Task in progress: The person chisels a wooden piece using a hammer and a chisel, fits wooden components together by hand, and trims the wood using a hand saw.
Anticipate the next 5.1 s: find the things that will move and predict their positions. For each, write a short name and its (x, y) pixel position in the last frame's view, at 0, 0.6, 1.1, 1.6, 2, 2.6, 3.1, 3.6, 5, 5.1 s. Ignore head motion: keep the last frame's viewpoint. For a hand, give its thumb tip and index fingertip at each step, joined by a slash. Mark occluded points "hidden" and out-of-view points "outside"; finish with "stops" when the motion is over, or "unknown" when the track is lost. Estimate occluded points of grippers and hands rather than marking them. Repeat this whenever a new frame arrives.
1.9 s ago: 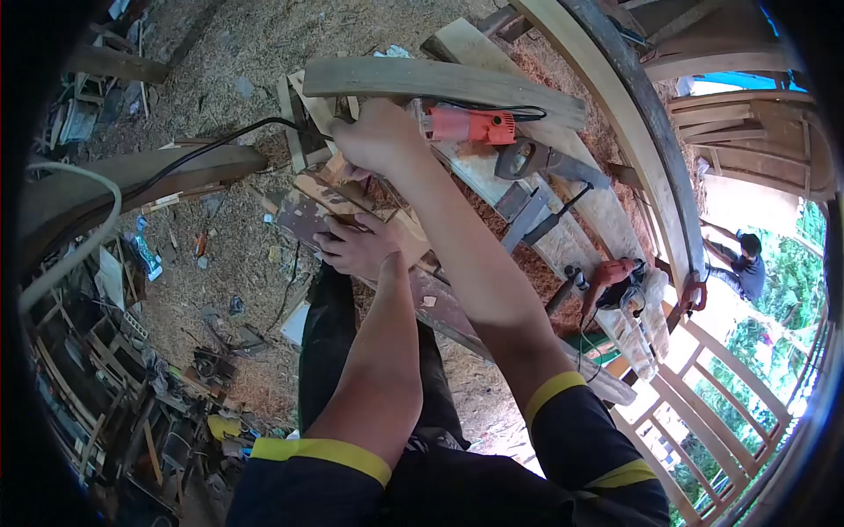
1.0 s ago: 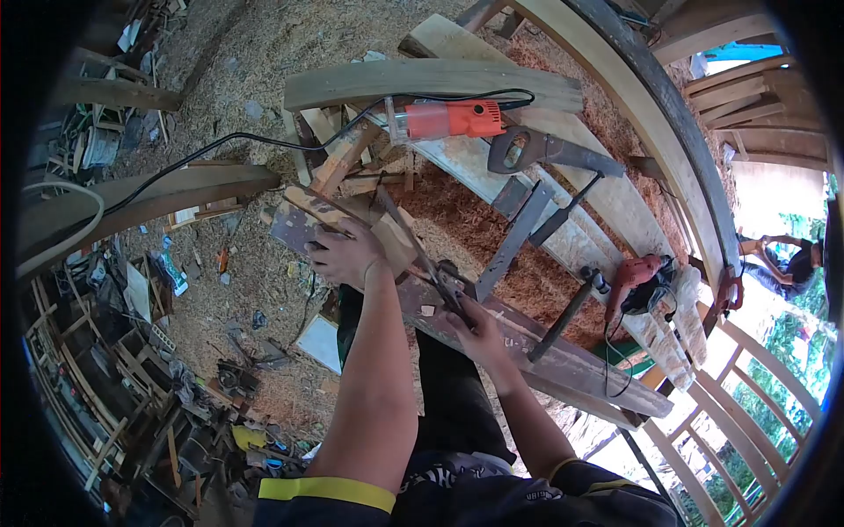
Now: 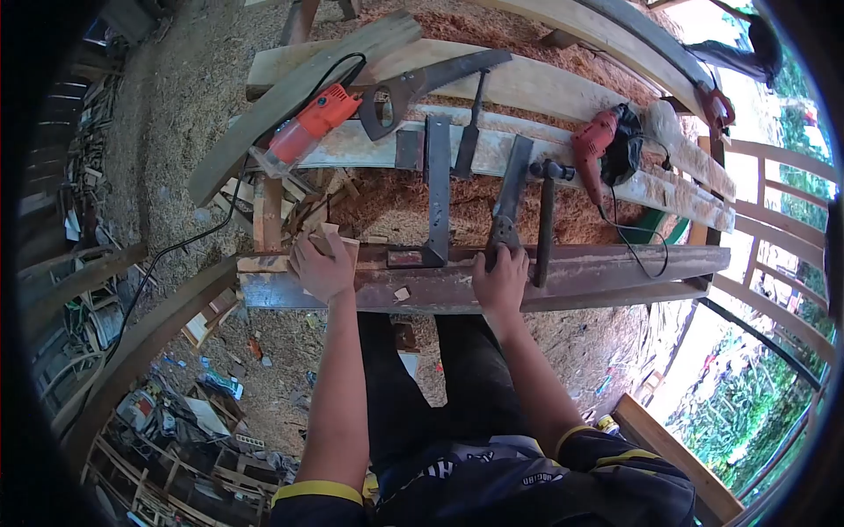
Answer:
dark metal chisel: (472, 125) (475, 110) (491, 238) (460, 343) (449, 367) (473, 403) (443, 368) (429, 393) (445, 341) (443, 348)
small notched wooden block: (336, 246) (333, 244) (332, 247) (334, 296) (347, 313) (340, 314) (342, 305) stops
left hand: (327, 232)/(307, 232) (326, 236)/(301, 236) (325, 247)/(300, 239) (338, 307)/(303, 267) (348, 341)/(339, 291) (343, 342)/(333, 316) (348, 329)/(333, 303) (326, 340)/(322, 299) (429, 349)/(444, 334) (420, 357)/(436, 340)
right hand: (486, 256)/(500, 247) (470, 130)/(481, 127) (476, 235)/(487, 232) (442, 367)/(453, 358) (430, 390)/(443, 384) (454, 431)/(469, 423) (426, 397)/(441, 388) (432, 428)/(449, 412) (533, 254)/(542, 241) (531, 250)/(539, 233)

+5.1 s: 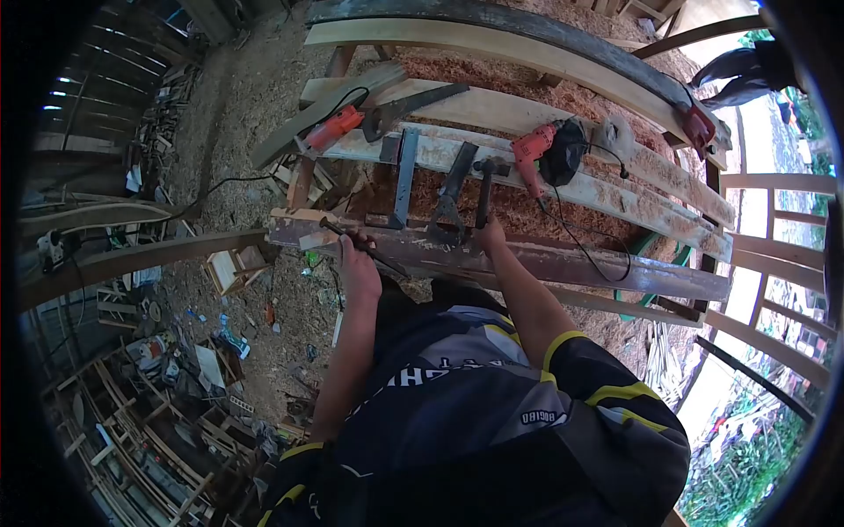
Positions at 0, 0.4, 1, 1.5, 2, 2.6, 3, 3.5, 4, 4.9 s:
dark metal chisel: (363, 248) (299, 243) (240, 240) (245, 237) (249, 237) (260, 253) (268, 253) (272, 250) (273, 256) hidden
ball-peen hammer: (485, 194) (496, 200) (419, 257) (310, 301) (318, 311) (369, 327) (384, 323) (376, 309) (334, 302) (257, 303)
left hand: (340, 236)/(353, 231) (271, 229)/(290, 225) (216, 239)/(233, 240) (228, 231)/(237, 236) (235, 221)/(244, 222) (249, 236)/(253, 251) (258, 237)/(260, 253) (268, 237)/(267, 252) (269, 240)/(279, 258) (299, 242)/(303, 237)
right hand: (472, 229)/(484, 220) (487, 213)/(489, 227) (398, 266)/(402, 285) (306, 310)/(309, 320) (313, 319)/(318, 331) (357, 335)/(361, 345) (371, 333)/(375, 343) (367, 326)/(371, 333) (338, 323)/(343, 329) (273, 323)/(295, 319)

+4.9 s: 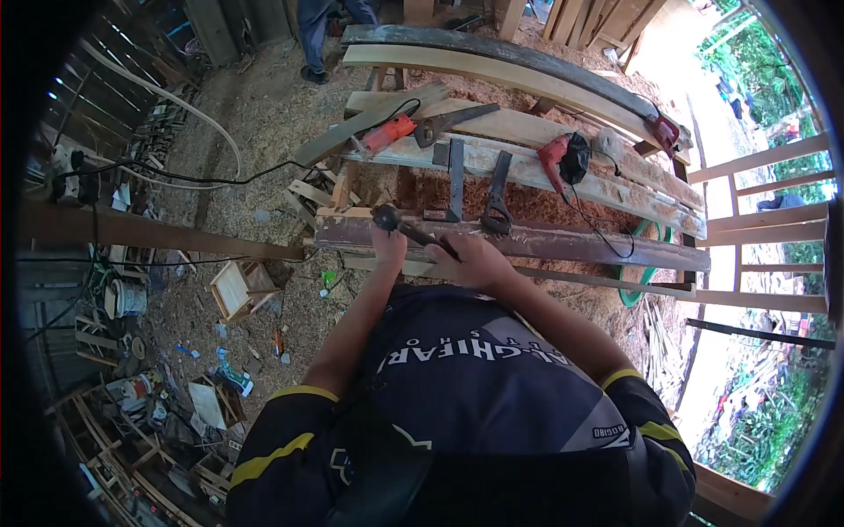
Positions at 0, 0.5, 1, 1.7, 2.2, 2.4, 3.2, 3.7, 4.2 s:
dark metal chisel: hidden hidden hidden hidden hidden hidden (372, 226) (366, 229) (353, 223)
ball-peen hammer: (414, 233) (421, 233) (413, 233) (415, 227) (413, 228) (407, 224) (408, 221) (434, 212) (440, 225)
left hand: (391, 215)/(392, 213) (385, 216)/(387, 216) (384, 206)/(387, 211) (385, 220)/(385, 209) (383, 210)/(383, 209) (386, 209)/(389, 212) (379, 215)/(382, 227) (349, 214)/(353, 232) (315, 219)/(324, 234)
right hand: (433, 252)/(446, 255) (441, 250)/(450, 251) (429, 249)/(442, 251) (434, 247)/(447, 245) (431, 244)/(446, 243) (428, 243)/(443, 241) (428, 237)/(442, 239) (446, 229)/(449, 243) (449, 238)/(455, 256)

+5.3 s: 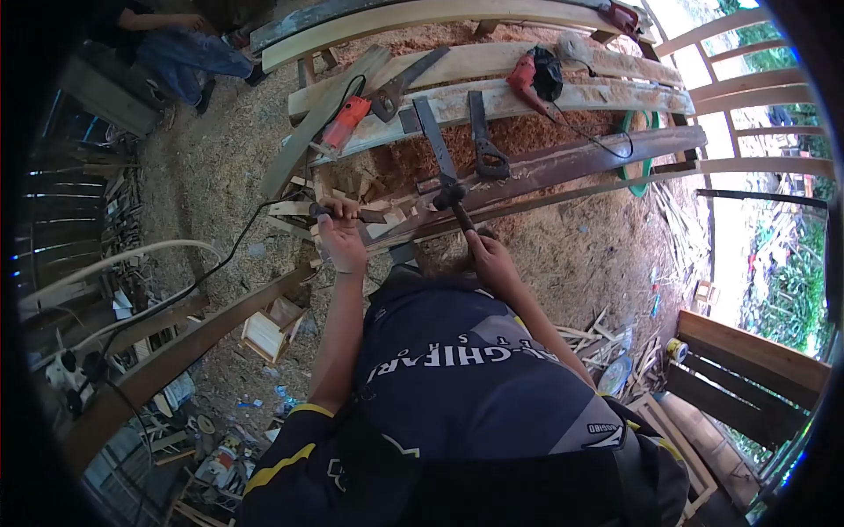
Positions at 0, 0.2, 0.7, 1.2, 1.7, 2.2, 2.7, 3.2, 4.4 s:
dark metal chisel: (348, 212) (354, 211) (385, 210) (383, 217) (380, 223) (381, 227) (382, 231) (382, 237) (373, 247)
ball-peen hammer: (462, 217) (459, 225) (476, 225) (477, 226) (470, 233) (470, 236) (473, 235) (472, 232) (434, 241)
left hand: (323, 213)/(338, 214) (334, 211)/(346, 213) (383, 208)/(379, 217) (379, 215)/(377, 226) (378, 222)/(376, 231) (379, 226)/(377, 233) (380, 230)/(378, 237) (384, 232)/(381, 242) (377, 232)/(381, 236)
right hand: (469, 233)/(472, 257) (467, 242)/(466, 263) (484, 238)/(484, 260) (486, 238)/(487, 259) (480, 246)/(482, 265) (480, 251)/(483, 270) (484, 248)/(488, 270) (484, 247)/(488, 266) (455, 260)/(462, 262)

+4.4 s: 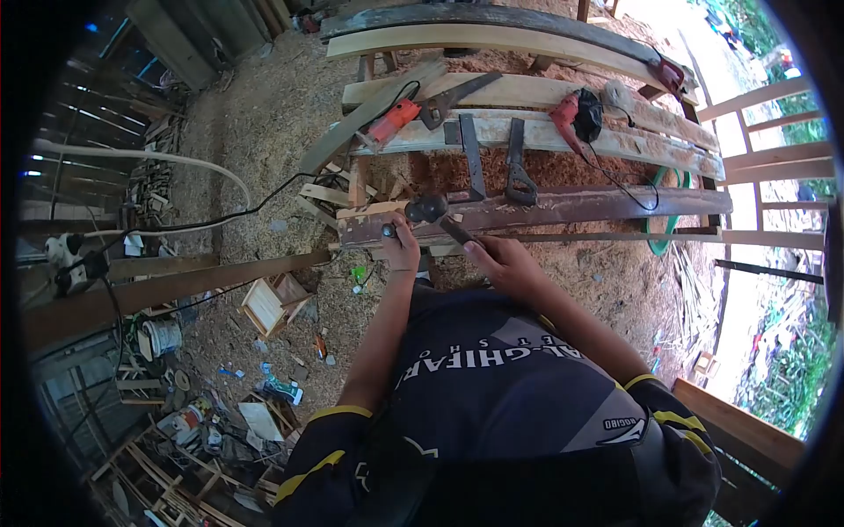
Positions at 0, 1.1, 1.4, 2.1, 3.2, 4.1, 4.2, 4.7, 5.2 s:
ball-peen hammer: (452, 229) (438, 236) (439, 234) (437, 238) (433, 252) (433, 234) (429, 239) (406, 247) (400, 250)
right hand: (468, 249)/(474, 256) (463, 251)/(481, 241) (465, 251)/(482, 241) (462, 253)/(476, 243) (461, 266)/(476, 252) (455, 252)/(477, 246) (452, 257)/(475, 250) (430, 257)/(453, 247) (423, 264)/(445, 246)

